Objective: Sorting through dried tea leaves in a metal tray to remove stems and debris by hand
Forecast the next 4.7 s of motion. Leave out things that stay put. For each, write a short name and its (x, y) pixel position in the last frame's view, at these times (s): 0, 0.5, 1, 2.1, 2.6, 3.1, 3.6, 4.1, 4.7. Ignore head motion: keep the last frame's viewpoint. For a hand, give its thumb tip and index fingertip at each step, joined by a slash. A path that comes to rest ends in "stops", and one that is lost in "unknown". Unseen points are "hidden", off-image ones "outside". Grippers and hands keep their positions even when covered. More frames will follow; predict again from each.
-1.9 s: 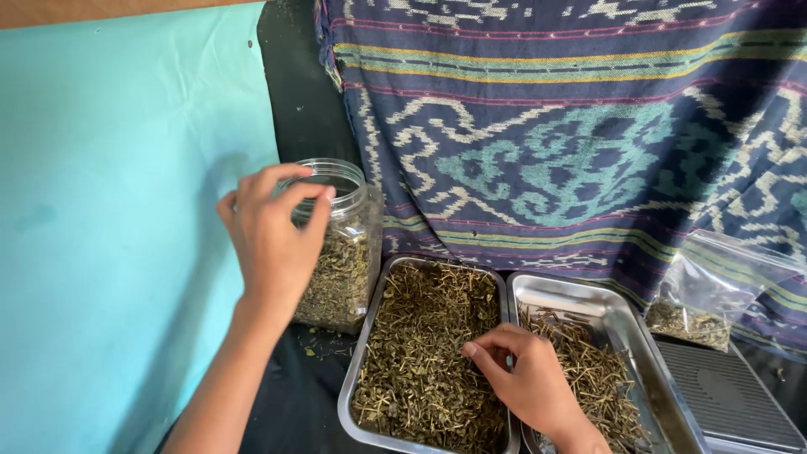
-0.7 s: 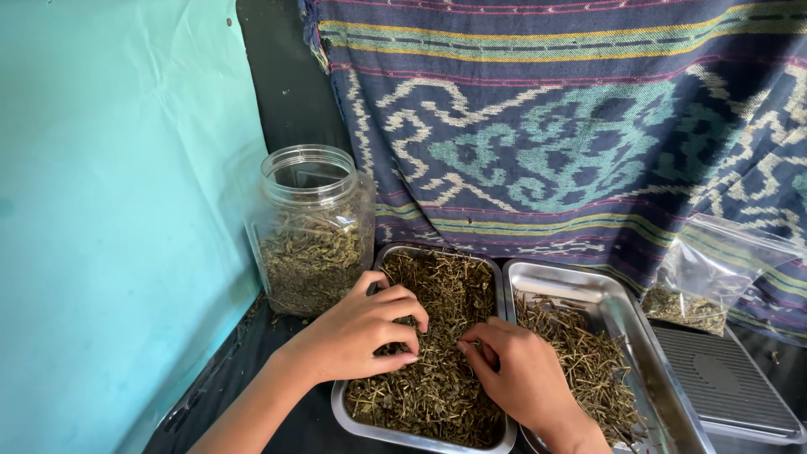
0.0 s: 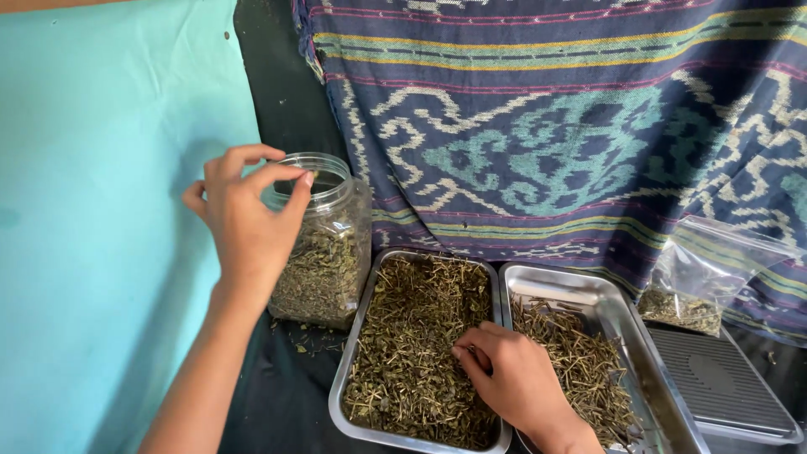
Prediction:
left hand: (306, 178)/(306, 180) (422, 318)/(428, 294) (412, 324)/(406, 331) (421, 329)/(417, 328) (438, 342)/(437, 330) (429, 333)/(430, 328) (430, 334)/(431, 330) (432, 339)/(433, 334) (439, 344)/(439, 329)
right hand: (460, 353)/(460, 353) (444, 365)/(448, 341) (451, 357)/(445, 333) (454, 357)/(449, 344) (459, 342)/(452, 335) (461, 355)/(456, 351) (469, 351)/(468, 351) (464, 357)/(464, 358) (460, 353)/(456, 349)

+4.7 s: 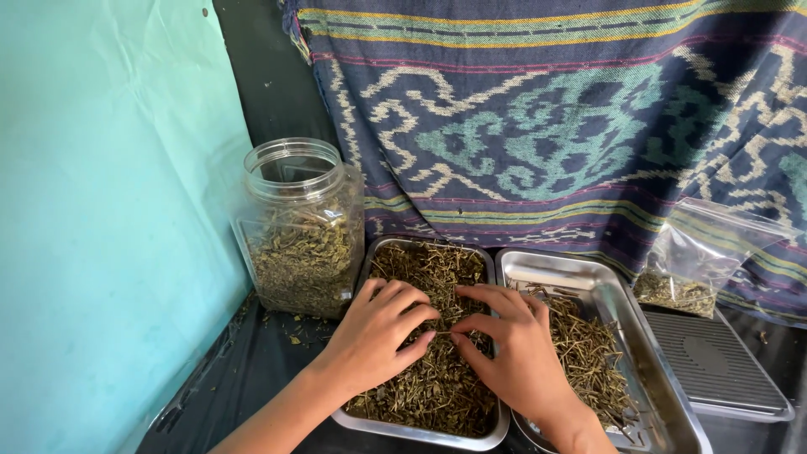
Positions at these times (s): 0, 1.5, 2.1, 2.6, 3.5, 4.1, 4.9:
thin dried tea stem: (443, 333) (520, 308) hidden hidden hidden hidden hidden
left hand: (435, 332)/(436, 317) (430, 323)/(429, 322) (425, 327)/(424, 323) (413, 350)/(411, 358) (419, 333)/(413, 328) (427, 322)/(421, 318) (449, 334)/(448, 308)
right hand: (457, 340)/(453, 336) (521, 317)/(523, 306) (470, 340)/(464, 337) (527, 296)/(542, 294) (449, 361)/(449, 356) (452, 346)/(450, 345) (456, 325)/(446, 325)

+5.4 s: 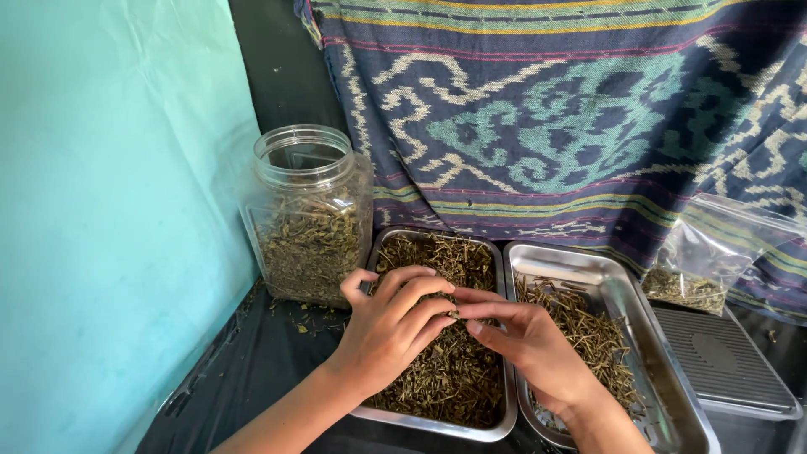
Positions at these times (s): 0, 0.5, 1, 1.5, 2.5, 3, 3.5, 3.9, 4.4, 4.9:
small dried tea leaf: (454, 314) (299, 160) hidden hidden hidden hidden hidden hidden hidden hidden
dried tea sprig: hidden hidden hidden hidden hidden hidden hidden (451, 323) (454, 331) (352, 204)
left hand: (451, 313)/(447, 306) (301, 160)/(297, 163) (310, 192)/(320, 168) (409, 303)/(409, 299) (425, 324)/(427, 318) (426, 319)/(426, 315) (429, 316)/(426, 313) (446, 333)/(443, 319) (447, 340)/(453, 328) (349, 203)/(350, 197)
right hand: (467, 330)/(454, 312) (479, 318)/(461, 303) (469, 322)/(453, 310) (462, 321)/(466, 322) (458, 328)/(463, 326) (464, 341)/(462, 343) (462, 346)/(465, 347) (461, 331)/(461, 326) (457, 333)/(453, 330) (460, 323)/(454, 326)

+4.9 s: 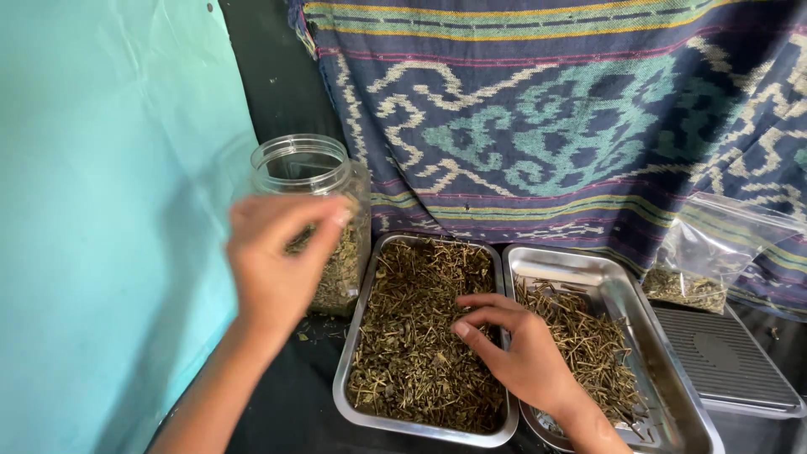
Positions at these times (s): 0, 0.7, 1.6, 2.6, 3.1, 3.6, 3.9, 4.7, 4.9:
thin dried tea stem: hidden hidden hidden hidden hidden (408, 298) (454, 324) (459, 324) (498, 300)
left hand: (343, 211)/(344, 206) (396, 279)/(394, 293) (418, 322)/(417, 316) (450, 337)/(439, 329) (395, 318)/(383, 310) (398, 306)/(397, 302) (446, 332)/(442, 325) (448, 332)/(438, 327) (432, 317)/(428, 309)
right hand: (458, 328)/(453, 331) (462, 322)/(487, 341) (466, 321)/(489, 339) (453, 333)/(451, 323) (531, 301)/(534, 299) (502, 303)/(508, 298) (461, 329)/(457, 308) (469, 323)/(474, 321) (504, 302)/(509, 292)

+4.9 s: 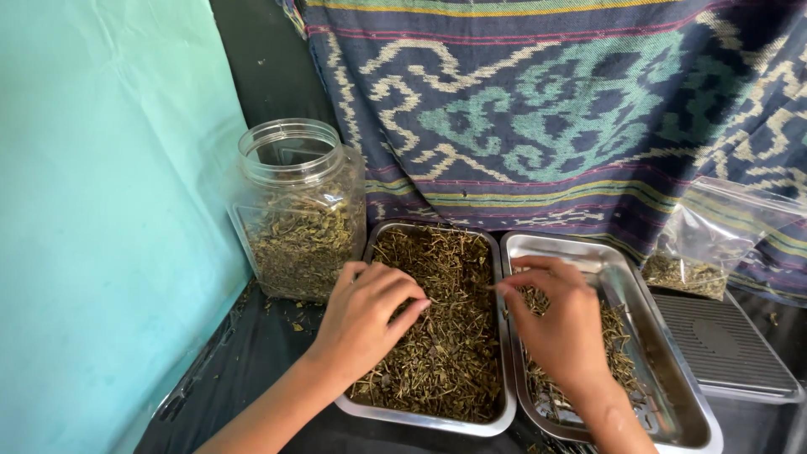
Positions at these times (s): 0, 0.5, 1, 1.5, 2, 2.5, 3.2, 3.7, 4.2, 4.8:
thin pale tea stem: hidden hidden hidden hidden hidden (443, 310) (440, 304) (459, 295) hidden hidden
left hand: (426, 306)/(422, 298) (421, 306)/(420, 292) (426, 318)/(426, 312) (420, 311)/(421, 308) (442, 329)/(439, 318) (425, 306)/(425, 304) (422, 299)/(421, 298) (440, 313)/(439, 298) (425, 303)/(423, 298) (428, 306)/(428, 302)
right hand: (500, 290)/(505, 279) (502, 291)/(522, 299) (467, 324)/(442, 287) (460, 336)/(448, 322) (455, 327)/(452, 319) (451, 328)/(445, 300) (531, 277)/(534, 269) (481, 303)/(477, 292) (477, 338)/(482, 328) (474, 322)/(479, 332)

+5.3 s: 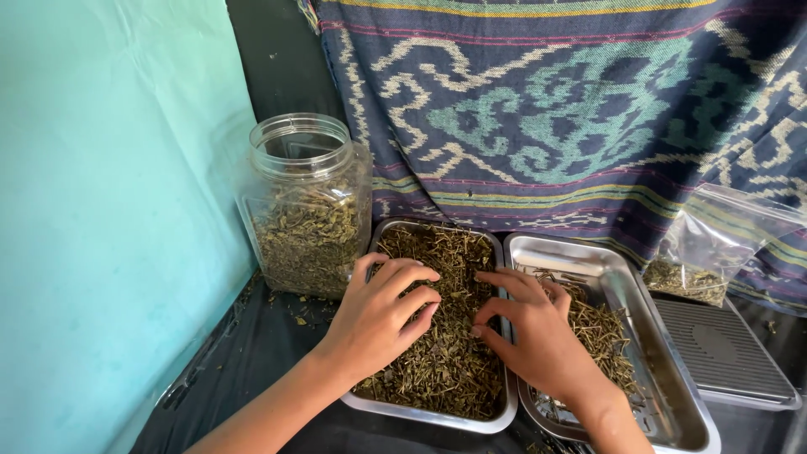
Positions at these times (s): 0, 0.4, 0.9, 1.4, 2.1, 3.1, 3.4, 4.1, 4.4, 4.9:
small dried tea leaf: hidden hidden (463, 337) (459, 328) (457, 322) (291, 145) hidden hidden hidden hidden
left hand: (435, 304)/(435, 301) (435, 306)/(435, 303) (455, 338)/(463, 301) (459, 334)/(457, 320) (453, 321)/(452, 312) (284, 150)/(292, 151) (360, 191)/(350, 198) (413, 295)/(421, 295) (409, 307)/(406, 303) (416, 316)/(408, 315)
right hand: (478, 331)/(479, 334) (464, 352)/(471, 352) (465, 344)/(469, 342) (459, 335)/(455, 333) (461, 327)/(456, 325) (467, 327)/(465, 319) (475, 322)/(474, 323) (462, 332)/(456, 327) (462, 332)/(457, 323) (463, 330)/(460, 320)

